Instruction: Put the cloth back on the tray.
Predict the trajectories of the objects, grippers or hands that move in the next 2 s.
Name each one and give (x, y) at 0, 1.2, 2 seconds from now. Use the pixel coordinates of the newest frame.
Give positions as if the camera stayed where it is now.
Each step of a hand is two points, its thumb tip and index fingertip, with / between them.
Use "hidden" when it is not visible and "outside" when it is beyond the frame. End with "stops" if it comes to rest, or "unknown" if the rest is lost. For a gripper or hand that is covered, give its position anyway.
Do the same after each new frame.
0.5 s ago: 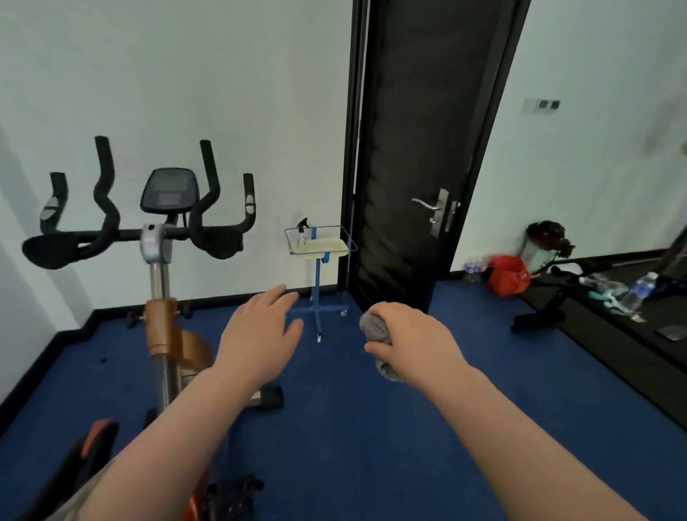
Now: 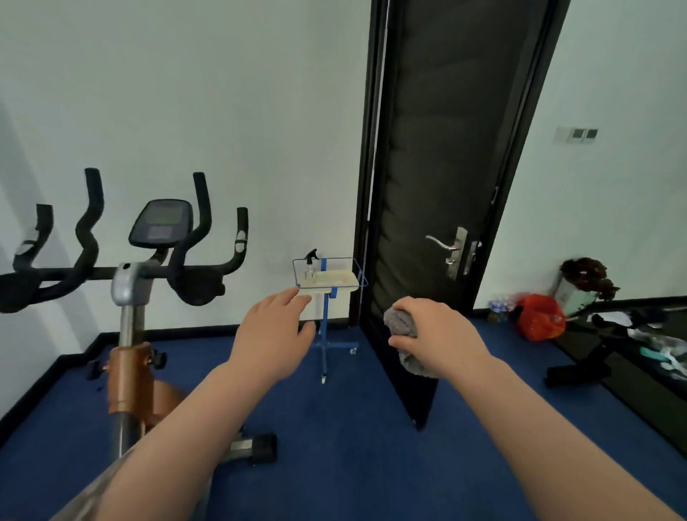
gray cloth: (408, 342) (406, 236) (364, 223)
left hand: (310, 318)/(308, 290) (362, 230)/(357, 222) (323, 217)/(320, 215)
right hand: (388, 336)/(392, 313) (397, 234)/(398, 226) (357, 221)/(358, 216)

